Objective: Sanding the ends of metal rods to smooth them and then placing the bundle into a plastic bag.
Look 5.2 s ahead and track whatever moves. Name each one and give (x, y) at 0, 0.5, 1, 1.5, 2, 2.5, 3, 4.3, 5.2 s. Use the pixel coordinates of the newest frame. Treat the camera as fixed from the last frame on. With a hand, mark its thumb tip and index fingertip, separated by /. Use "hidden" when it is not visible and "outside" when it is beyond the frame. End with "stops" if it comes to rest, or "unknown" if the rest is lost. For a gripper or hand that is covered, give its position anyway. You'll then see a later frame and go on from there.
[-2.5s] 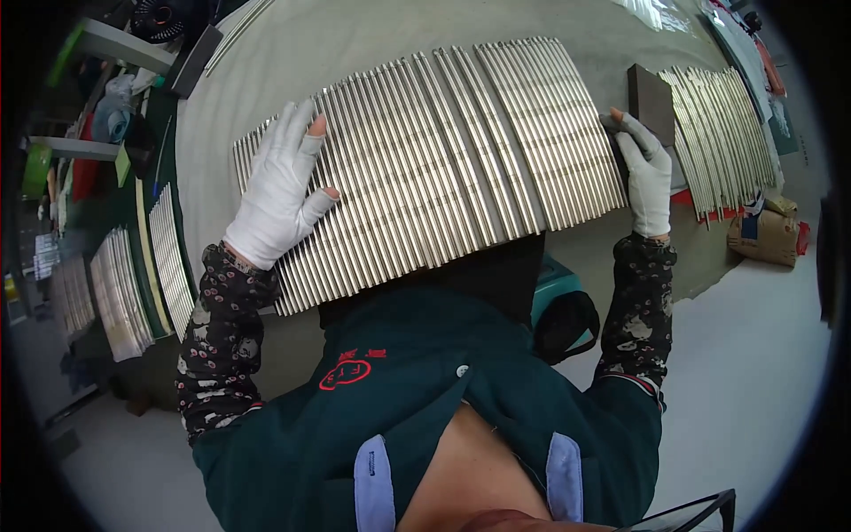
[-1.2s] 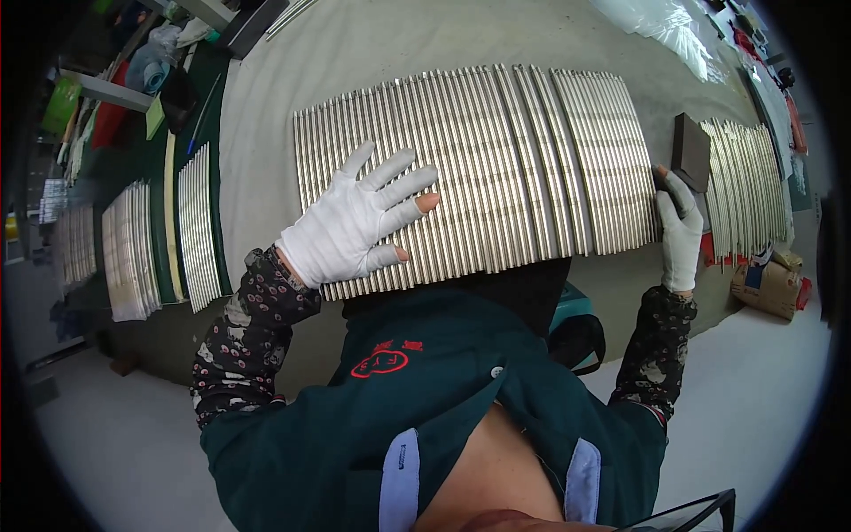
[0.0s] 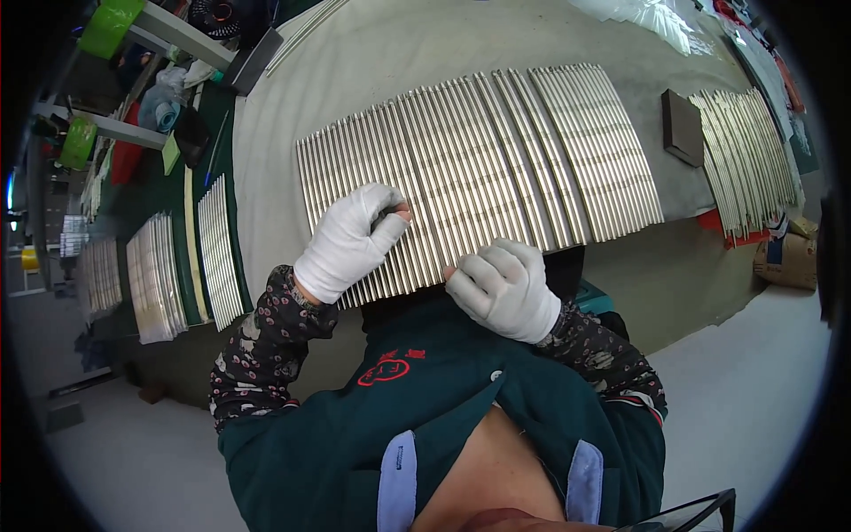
brown sanding block: (683, 128) (683, 128) (683, 128) (683, 128) (688, 119) (690, 180) (694, 194) (669, 183) (697, 180)
single metal rod: (420, 189) (426, 177) (670, 130) (709, 128) (705, 125) (699, 120) (696, 117) (695, 110) (693, 108)
left hand: (403, 219)/(399, 209) (419, 196)/(418, 202) (680, 137)/(663, 148) (723, 143)/(713, 144) (713, 139)/(706, 137) (709, 133)/(703, 132) (708, 131)/(700, 130) (706, 128)/(700, 124) (704, 124)/(698, 120)
right hand: (458, 281)/(461, 278) (461, 268)/(469, 276) (676, 250)/(697, 250) (739, 205)/(747, 202) (726, 144)/(742, 125) (720, 191)/(739, 166) (726, 201)/(741, 175) (726, 191)/(738, 163) (729, 188)/(741, 159)

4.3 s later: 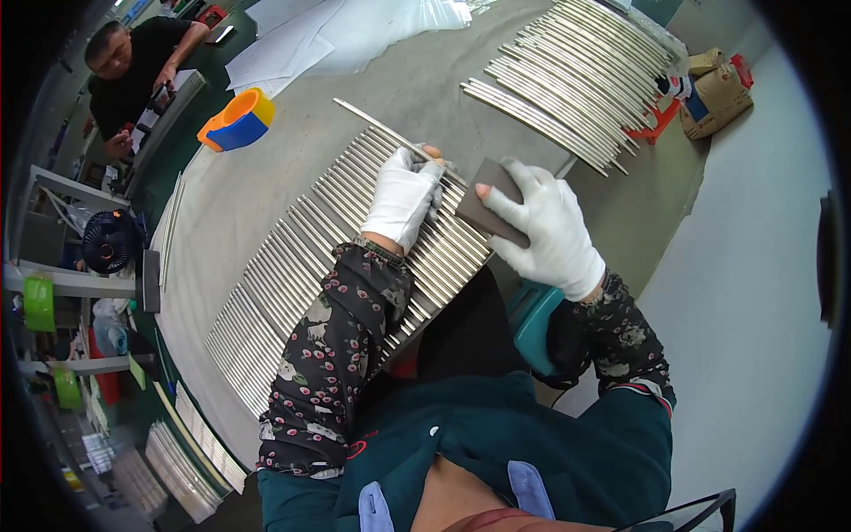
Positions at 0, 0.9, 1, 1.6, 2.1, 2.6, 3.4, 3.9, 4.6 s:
brown sanding block: (495, 203) (524, 173) (487, 201) (527, 150) (520, 184) (523, 160) (522, 176) (538, 248) (530, 237)
single metal rod: (416, 150) (409, 153) (403, 154) (409, 157) (417, 154) (427, 173) (441, 199) (424, 212) (396, 234)
left hand: (441, 158)/(438, 155) (433, 158)/(429, 156) (432, 162)/(428, 161) (434, 164)/(426, 166) (441, 156)/(430, 163) (449, 171)/(438, 183) (442, 236)/(440, 187) (412, 270)/(409, 214) (403, 272)/(402, 220)
right hand: (508, 216)/(501, 170) (507, 213)/(499, 163) (498, 221)/(489, 171) (505, 197)/(500, 151) (524, 213)/(518, 169) (515, 198)/(517, 159) (511, 232)/(516, 177) (537, 298)/(526, 253) (513, 303)/(498, 262)

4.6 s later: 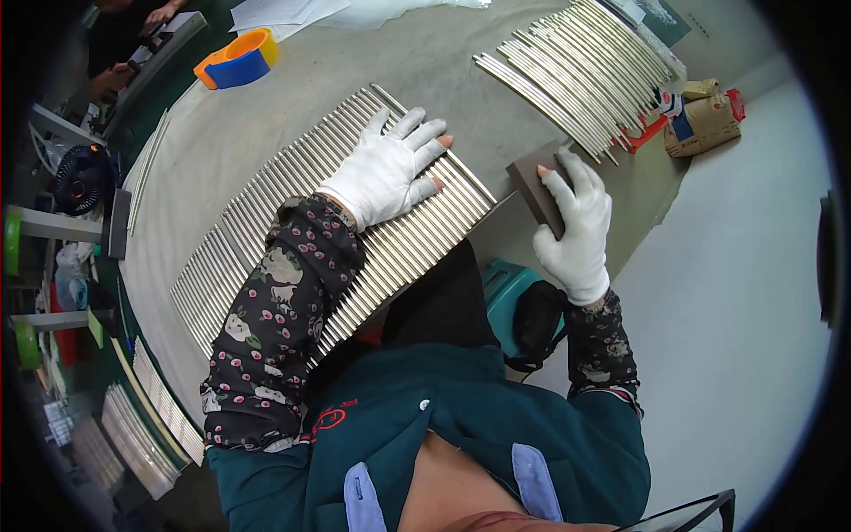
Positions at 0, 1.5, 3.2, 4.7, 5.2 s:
brown sanding block: (543, 189) (452, 276) (531, 97) (536, 114) (536, 114)
single metal rod: (439, 141) (433, 138) (403, 149) (403, 149) (409, 130)
single metal rod: hidden hidden hidden (160, 355) (180, 334)
bundle of metal rods: (243, 263) (243, 263) (243, 263) (243, 263) (276, 275)
left hand: (436, 183)/(442, 133) (409, 175)/(419, 132) (212, 295)/(196, 229) (168, 384)/(150, 348) (191, 362)/(166, 335)
right hand: (549, 225)/(545, 175) (447, 288)/(429, 248) (436, 168)/(453, 121) (280, 326)/(256, 247) (432, 179)/(427, 155)

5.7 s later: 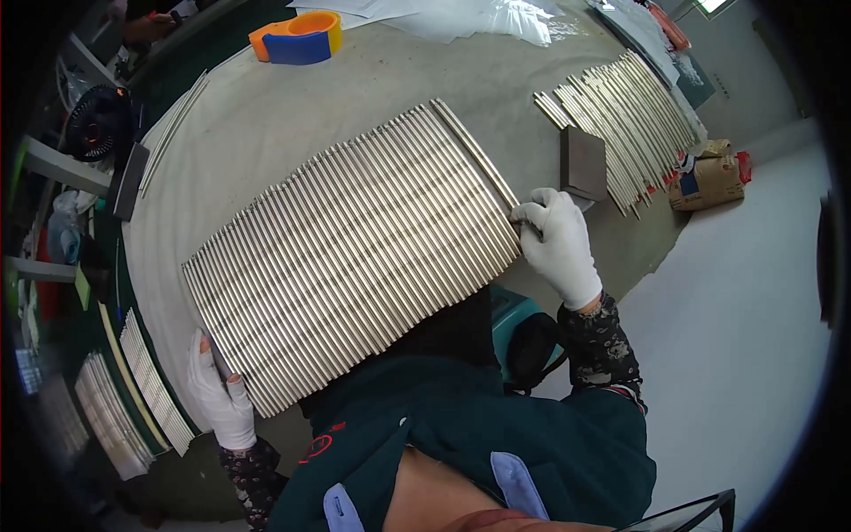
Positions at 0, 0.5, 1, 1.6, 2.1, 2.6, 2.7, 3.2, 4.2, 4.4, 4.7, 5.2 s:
single metal rod: (211, 343) (211, 345) (210, 348) (208, 351) (205, 352) (203, 357) (201, 358) (193, 363) (186, 377) (184, 381) (182, 386) (179, 388)
bundle of metal rods: (310, 281) (308, 282) (306, 283) (304, 288) (301, 292) (298, 294) (297, 295) (292, 298) (282, 308) stops
right hand: (523, 226)/(518, 214) (514, 238)/(510, 217) (498, 248)/(491, 223) (470, 266)/(465, 242) (445, 276)/(438, 255) (420, 285)/(413, 257) (421, 293)/(406, 261) (383, 318)/(355, 281) (344, 365)/(326, 362) (334, 377)/(314, 374) (319, 391)/(300, 388) (304, 400)/(281, 394)

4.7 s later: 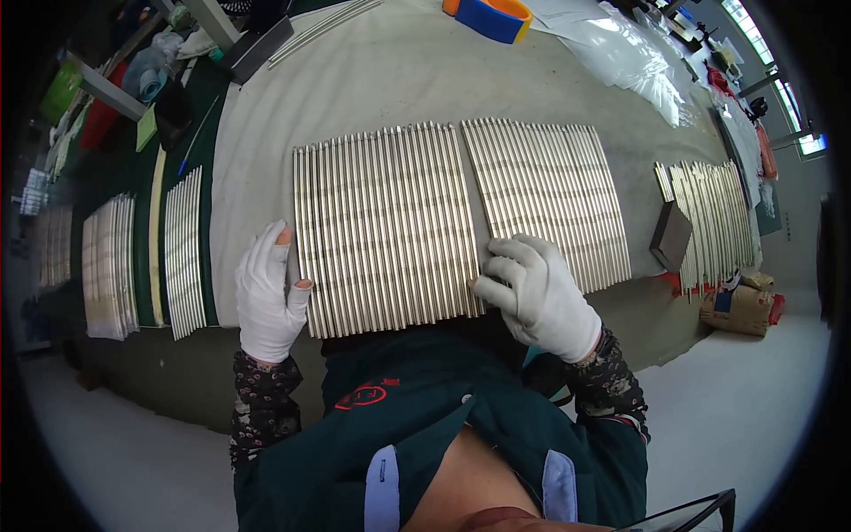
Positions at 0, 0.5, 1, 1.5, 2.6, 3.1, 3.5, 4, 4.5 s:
left hand: (311, 277)/(284, 235) (302, 276)/(277, 232) (294, 280)/(270, 236) (284, 282)/(261, 238) (270, 286)/(255, 251) (251, 285)/(244, 257) (246, 288)/(238, 261) (240, 291)/(233, 262) (227, 290)/(220, 262)
right hand: (503, 300)/(492, 289) (480, 305)/(463, 290) (456, 308)/(438, 293) (423, 310)/(405, 296) (361, 317)/(348, 300) (330, 319)/(320, 303) (308, 321)/(302, 305) (278, 320)/(273, 306) (264, 316)/(247, 304)

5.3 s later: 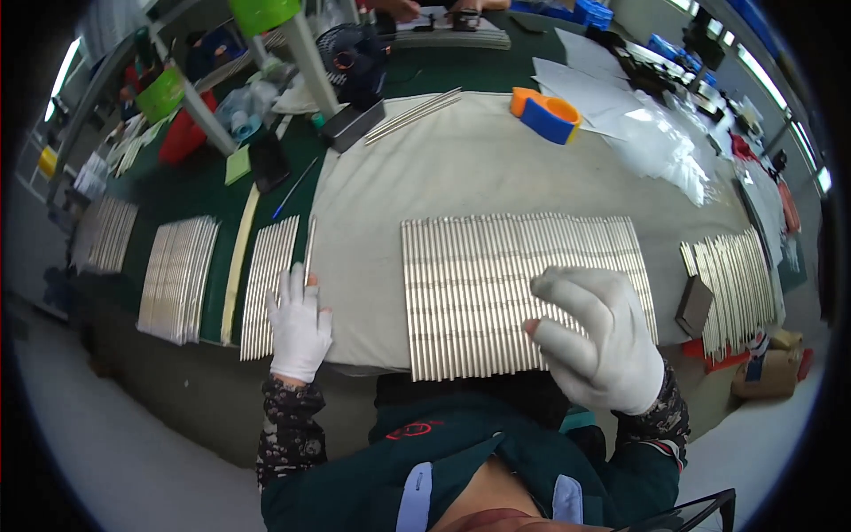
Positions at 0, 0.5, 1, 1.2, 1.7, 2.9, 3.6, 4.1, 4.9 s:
single metal rod: (308, 266) (300, 291) stops
bundle of metal rods: (489, 293) (489, 293) (489, 293) (489, 293) (488, 294) (476, 339) (520, 321) (496, 203) (511, 232)
clear plastic bag: hidden hidden (663, 136) (667, 139) (646, 173) (649, 193) (649, 193) (649, 193) (657, 199)
left hand: (324, 316)/(307, 280) (520, 272)/(509, 222) (533, 238)/(517, 199) (532, 235)/(514, 198) (477, 265)/(475, 227) (425, 385)/(474, 343) (585, 364)/(616, 352) (542, 252)/(547, 182) (600, 267)/(587, 205)
right hand: (551, 345)/(543, 335) (767, 302)/(772, 289) (644, 146)/(641, 143) (658, 148)/(655, 151) (653, 206)/(653, 194) (578, 374)/(577, 386) (601, 361)/(558, 387) (503, 220)/(511, 121) (672, 269)/(695, 217)

